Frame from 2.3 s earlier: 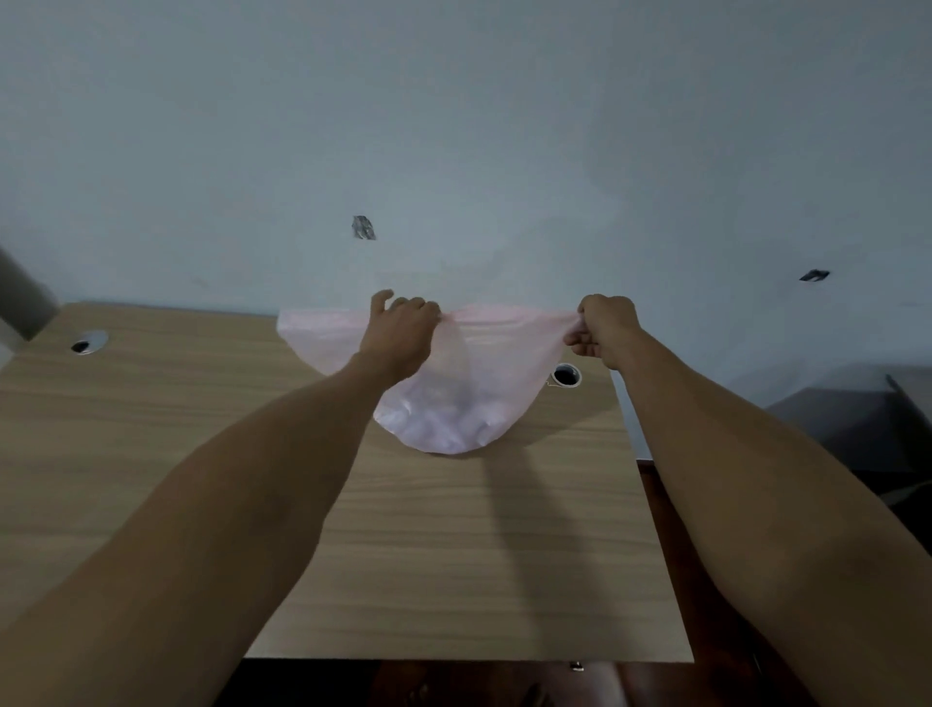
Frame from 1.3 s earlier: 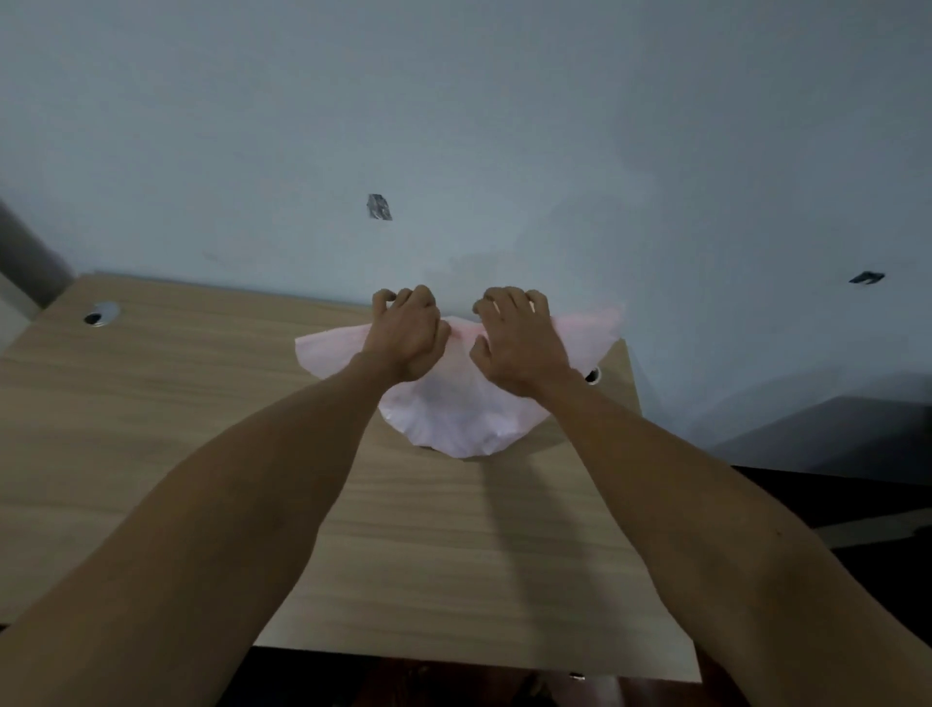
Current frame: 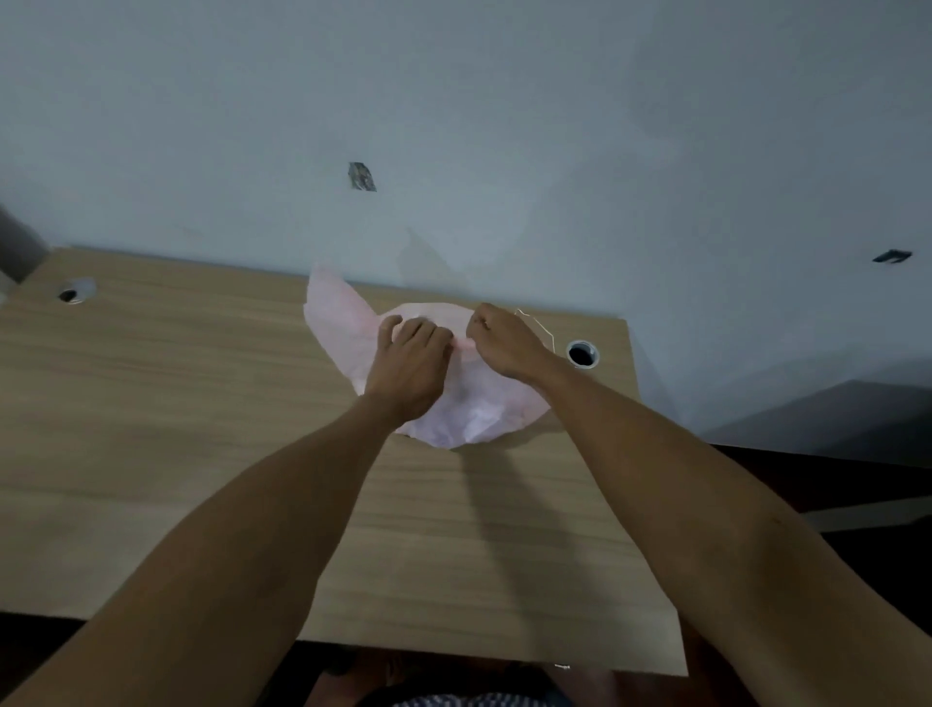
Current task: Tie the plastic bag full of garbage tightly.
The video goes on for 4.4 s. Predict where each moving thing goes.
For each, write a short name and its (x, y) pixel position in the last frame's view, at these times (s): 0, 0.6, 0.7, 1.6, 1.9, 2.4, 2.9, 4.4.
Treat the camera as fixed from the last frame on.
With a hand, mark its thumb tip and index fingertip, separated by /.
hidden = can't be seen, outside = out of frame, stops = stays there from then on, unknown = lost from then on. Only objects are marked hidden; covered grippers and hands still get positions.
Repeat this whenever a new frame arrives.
pink plastic garbage bag: (457, 376) (472, 382) (475, 385) (450, 393) (460, 390) (477, 395) (468, 399) (465, 394)
left hand: (432, 351)/(437, 350) (468, 345)/(444, 361) (469, 347)/(453, 368) (453, 321)/(444, 347) (460, 324)/(471, 274) (479, 321)/(458, 315) (472, 297)/(467, 316) (479, 321)/(481, 313)
right hand: (475, 323)/(474, 337) (502, 336)/(499, 326) (484, 324)/(484, 331) (469, 345)/(497, 335) (494, 341)/(491, 320) (498, 323)/(521, 303) (495, 301)/(500, 314) (485, 322)/(504, 300)

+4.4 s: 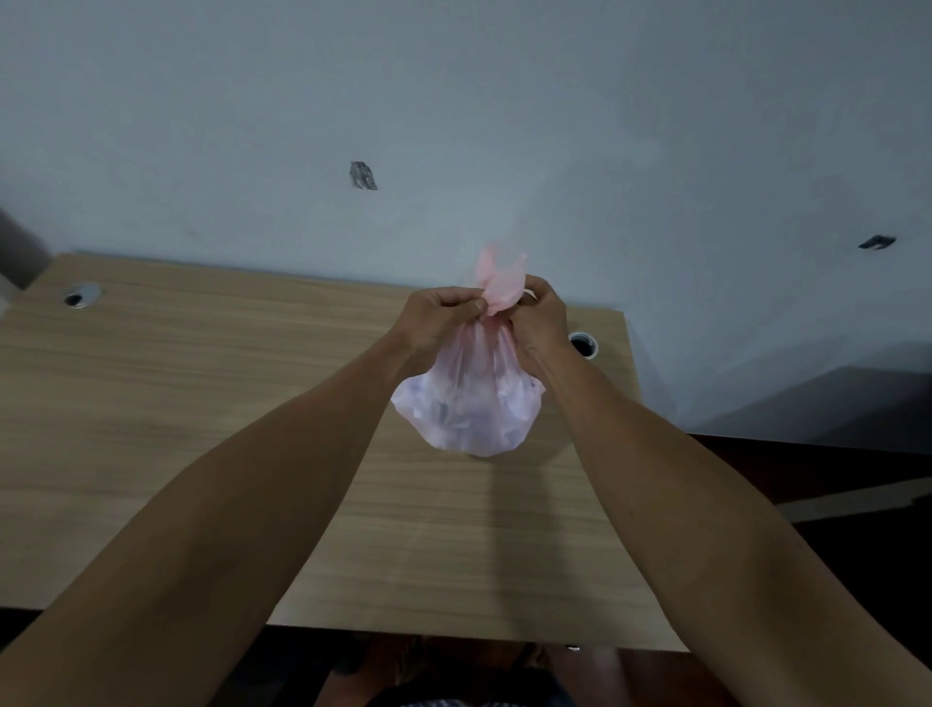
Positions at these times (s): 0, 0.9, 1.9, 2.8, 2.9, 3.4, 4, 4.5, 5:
pink plastic garbage bag: (470, 382) (471, 391) (449, 387) (458, 381) (457, 380) (452, 371) (466, 382) (466, 377) (470, 394)
left hand: (483, 309)/(485, 302) (492, 331)/(485, 323) (445, 317)/(459, 328) (455, 329)/(440, 345) (449, 324)/(430, 346) (408, 335)/(397, 349) (459, 328)/(453, 323) (479, 319)/(484, 326) (471, 318)/(483, 340)
right hand: (489, 312)/(506, 290) (484, 307)/(489, 314) (489, 333)/(486, 333) (478, 331)/(499, 347) (486, 323)/(505, 347) (510, 350)/(518, 371) (479, 330)/(478, 315) (500, 307)/(498, 309) (502, 318)/(490, 321)

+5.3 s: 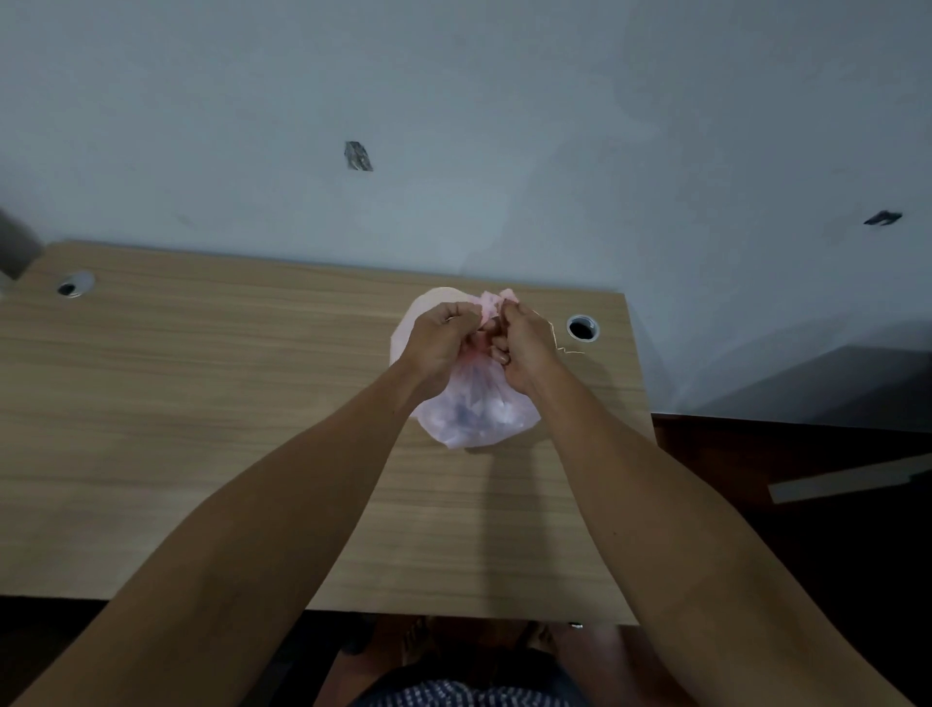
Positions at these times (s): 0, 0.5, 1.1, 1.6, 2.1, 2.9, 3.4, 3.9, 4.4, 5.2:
pink plastic garbage bag: (469, 376) (471, 384) (470, 385) (470, 401) (458, 368) (454, 374) (456, 372) (449, 370) (445, 366) (375, 380)
left hand: (480, 320)/(486, 330) (480, 330)/(466, 313) (463, 322)/(449, 332) (477, 348)/(466, 342) (453, 326)/(438, 321) (447, 322)/(444, 323) (446, 323)/(445, 324) (420, 330)/(405, 335) (413, 331)/(343, 334) (326, 356)/(316, 344)
right hand: (503, 306)/(487, 310) (489, 331)/(500, 308) (466, 325)/(470, 319) (487, 317)/(484, 324) (473, 333)/(479, 313) (463, 334)/(492, 354) (478, 326)/(489, 341) (492, 338)/(502, 347) (489, 333)/(527, 328) (428, 347)/(446, 327)

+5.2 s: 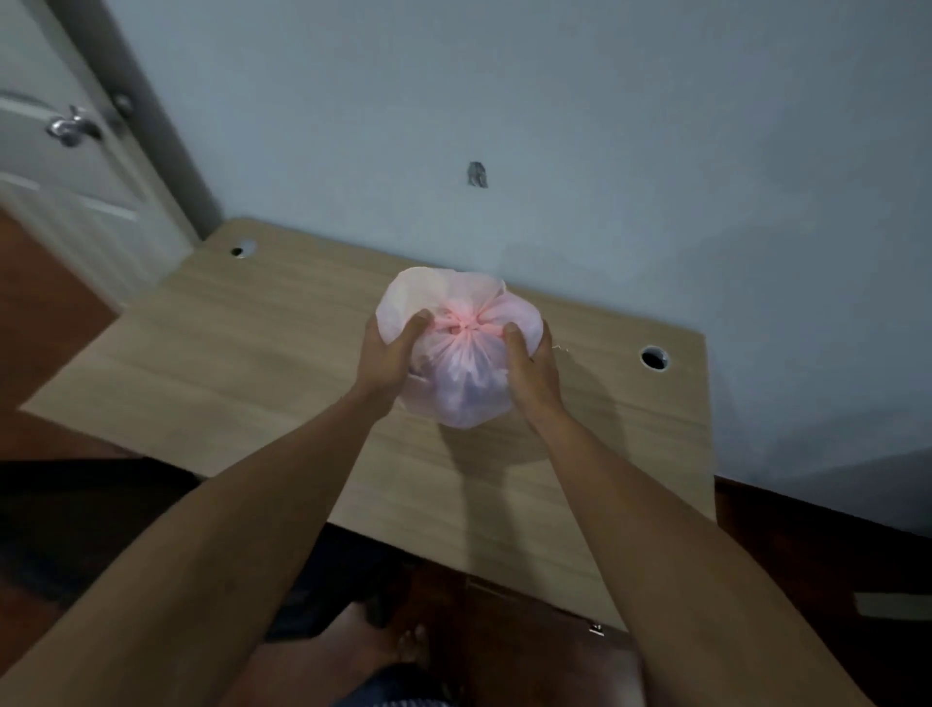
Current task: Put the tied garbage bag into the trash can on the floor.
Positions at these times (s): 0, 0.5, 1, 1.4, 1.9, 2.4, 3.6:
pink plastic garbage bag: (460, 346) (178, 347) outside outside outside outside outside
left hand: (430, 313)/(423, 305) (102, 331)/(87, 318) outside outside outside outside outside
right hand: (509, 329)/(526, 318) (239, 311)/(271, 288) outside outside outside outside outside

